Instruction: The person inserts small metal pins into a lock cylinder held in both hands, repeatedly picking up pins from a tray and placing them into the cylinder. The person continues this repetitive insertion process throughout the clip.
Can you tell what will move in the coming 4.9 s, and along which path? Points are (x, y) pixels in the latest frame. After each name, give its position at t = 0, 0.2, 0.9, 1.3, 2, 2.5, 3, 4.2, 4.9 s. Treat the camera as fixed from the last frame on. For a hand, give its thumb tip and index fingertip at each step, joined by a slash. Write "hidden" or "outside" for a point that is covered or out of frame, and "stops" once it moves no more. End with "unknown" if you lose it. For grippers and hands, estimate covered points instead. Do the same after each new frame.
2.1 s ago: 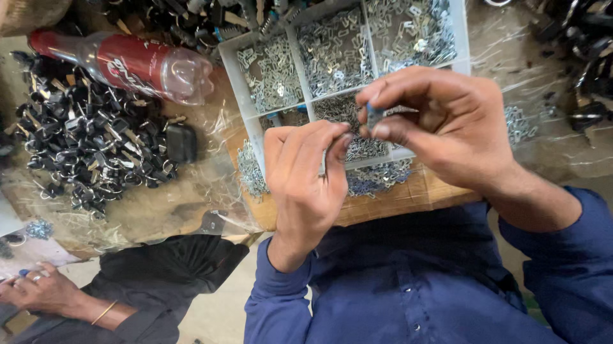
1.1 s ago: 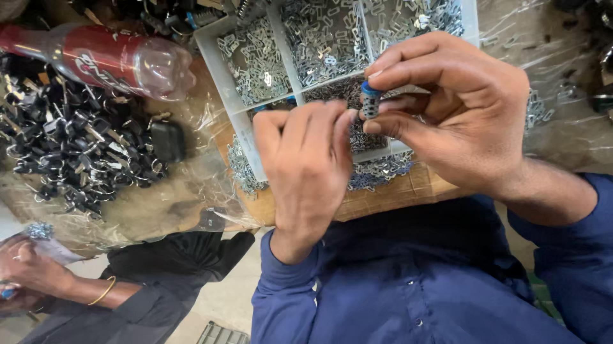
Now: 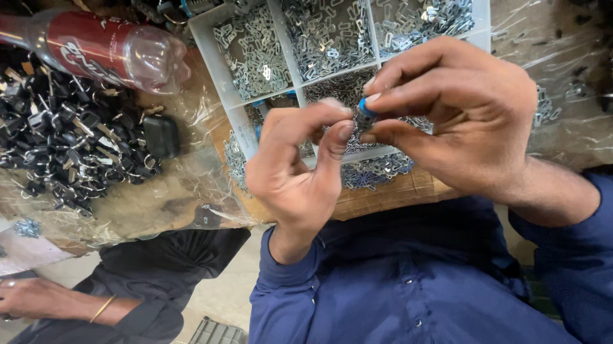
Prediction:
metal lock cylinder with blue cap: (364, 116) (369, 117) (370, 98) (370, 111) (368, 97) (363, 104) (365, 109) hidden (374, 94)
left hand: (350, 122)/(338, 116) (351, 125)/(339, 119) (356, 115)/(349, 110) (359, 123)/(350, 120) (349, 113)/(339, 108) (349, 112)/(344, 111) (348, 116)/(338, 111) (354, 127)/(345, 120) (342, 111)/(331, 103)
right hand: (372, 124)/(380, 99) (371, 128)/(386, 104) (375, 112)/(382, 79) (384, 120)/(386, 99) (372, 103)/(373, 80) (369, 114)/(373, 89) (368, 117)/(382, 96) (369, 117)/(367, 108) (378, 106)/(379, 67)

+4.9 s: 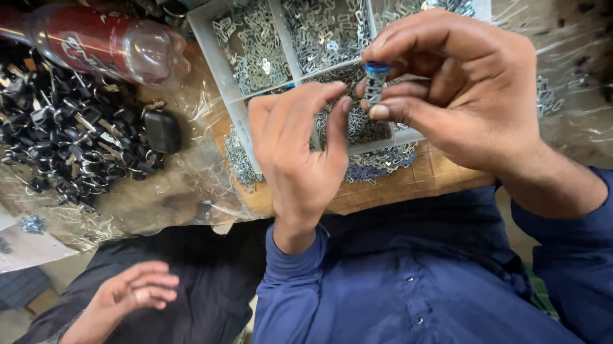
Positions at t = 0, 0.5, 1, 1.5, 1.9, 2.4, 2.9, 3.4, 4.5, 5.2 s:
metal lock cylinder with blue cap: (374, 83) (542, 167) (533, 227) outside (581, 210) (426, 262) (386, 256) (362, 261) (381, 268) (380, 260)
pair of black-headed keys on a ring: hidden hidden hidden (593, 181) (511, 185) stops
left hand: (342, 102)/(331, 93) (454, 112)/(508, 80) (496, 182)/(550, 173) (559, 216)/(590, 207) (432, 225)/(447, 217) (376, 239)/(382, 227) (330, 251)/(327, 253) (342, 265)/(346, 266) (310, 234)/(279, 211) (367, 261)/(369, 259)
right hand: (379, 96)/(379, 55) (534, 201)/(564, 162) (528, 242)/(551, 222) outside (556, 222)/(598, 199) (426, 272)/(427, 254) (388, 268)/(386, 247) (369, 269)/(362, 248) (388, 281)/(380, 261) (387, 269)/(382, 249)

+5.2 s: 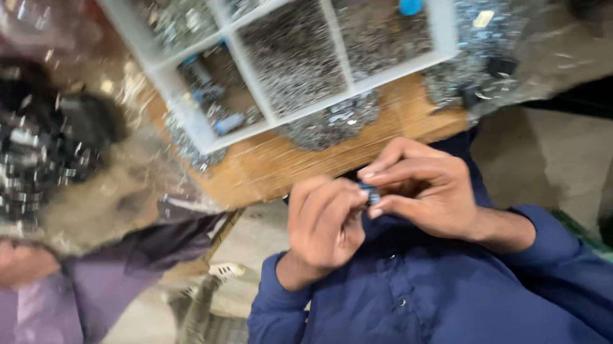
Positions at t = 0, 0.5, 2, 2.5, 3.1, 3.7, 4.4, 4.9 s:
metal lock cylinder with blue cap: (370, 194) (409, 185) (442, 177) (462, 184) (418, 172) (397, 221) (394, 188) (386, 183)
left hand: (356, 196)/(358, 189) (339, 173)/(338, 158) (423, 158)/(426, 140) (408, 155)/(423, 125) (353, 181)/(360, 172) (383, 195)/(392, 188) (329, 188)/(338, 168) (317, 202)/(317, 200)
right hand: (378, 203)/(371, 180) (406, 201)/(408, 170) (440, 197)/(445, 164) (457, 194)/(468, 166) (416, 188)/(422, 157) (406, 221)/(400, 202) (396, 198)/(393, 172) (388, 202)/(385, 171)

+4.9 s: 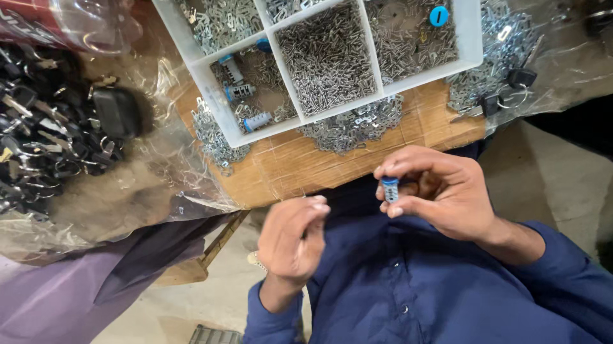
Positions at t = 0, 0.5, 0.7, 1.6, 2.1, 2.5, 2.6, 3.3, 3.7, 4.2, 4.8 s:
metal lock cylinder with blue cap: (390, 189) (393, 187) (391, 190) (401, 201) (388, 198) (429, 209) (466, 178) (357, 231) hidden hidden hidden
metal lock cylinder with blue cap: (239, 92) (239, 92) (239, 92) (239, 92) (239, 92) (239, 92) (239, 92) (239, 92) (239, 92) (344, 91) (337, 9)
left hand: (323, 208)/(323, 206) (347, 212)/(348, 204) (342, 220)/(344, 209) (368, 196)/(368, 187) (362, 208)/(357, 206) (425, 219)/(419, 184) (435, 192)/(438, 167) (362, 241)/(344, 239) (228, 159)/(196, 133) (294, 132)/(296, 122) (305, 22)/(294, 5)
right hand: (392, 207)/(388, 176) (396, 205)/(392, 174) (395, 207)/(390, 177) (406, 218)/(401, 189) (395, 208)/(389, 183) (440, 233)/(428, 200) (482, 204)/(468, 172) (385, 222)/(377, 211) (399, 232)/(379, 192) (340, 61)/(315, 45) outside

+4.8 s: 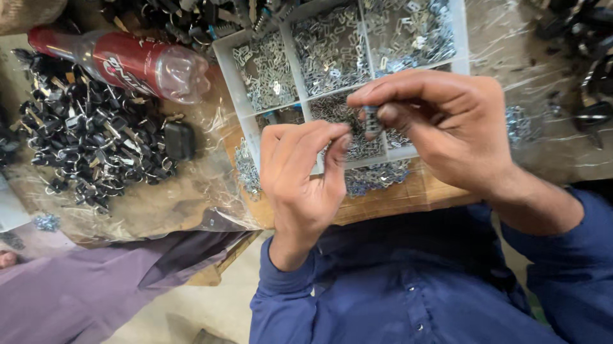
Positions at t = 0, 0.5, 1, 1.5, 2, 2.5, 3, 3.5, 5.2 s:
metal lock cylinder with blue cap: (371, 119) (361, 124) (357, 124) (358, 130) (356, 126) (354, 137) (355, 138) (364, 143) (363, 112)
left hand: (345, 137)/(340, 129) (350, 124)/(344, 117) (348, 129)/(342, 124) (346, 132)/(342, 130) (342, 137)/(331, 133) (343, 145)/(328, 151) (341, 142)/(320, 153) (348, 146)/(320, 156) (322, 144)/(317, 139)
right hand: (383, 115)/(367, 102) (362, 134)/(366, 109) (361, 136)/(361, 114) (361, 139)/(363, 118) (361, 137)/(362, 111) (359, 144)/(358, 124) (357, 142)/(357, 125) (355, 147)/(373, 136) (363, 121)/(363, 89)

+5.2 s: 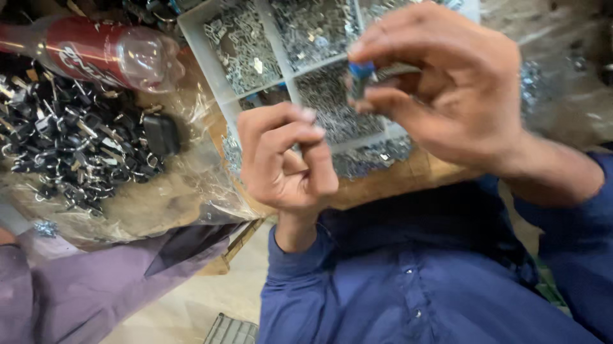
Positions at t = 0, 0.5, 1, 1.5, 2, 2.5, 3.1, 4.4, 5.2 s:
metal lock cylinder with blue cap: (360, 80) (512, 241) (520, 232) outside (571, 205) (528, 248) (447, 241) (448, 242) (437, 243)
pair of black-headed keys on a ring: hidden hidden hidden (611, 204) (547, 187) stops
left hand: (313, 122)/(306, 119) (549, 147)/outside unknown
right hand: (361, 91)/(358, 49) (506, 251)/(529, 231) (520, 249)/(537, 228) outside (550, 220)/(594, 194) (511, 258)/(538, 238) (448, 255)/(450, 228) (449, 255)/(449, 227) (437, 253)/(443, 226)

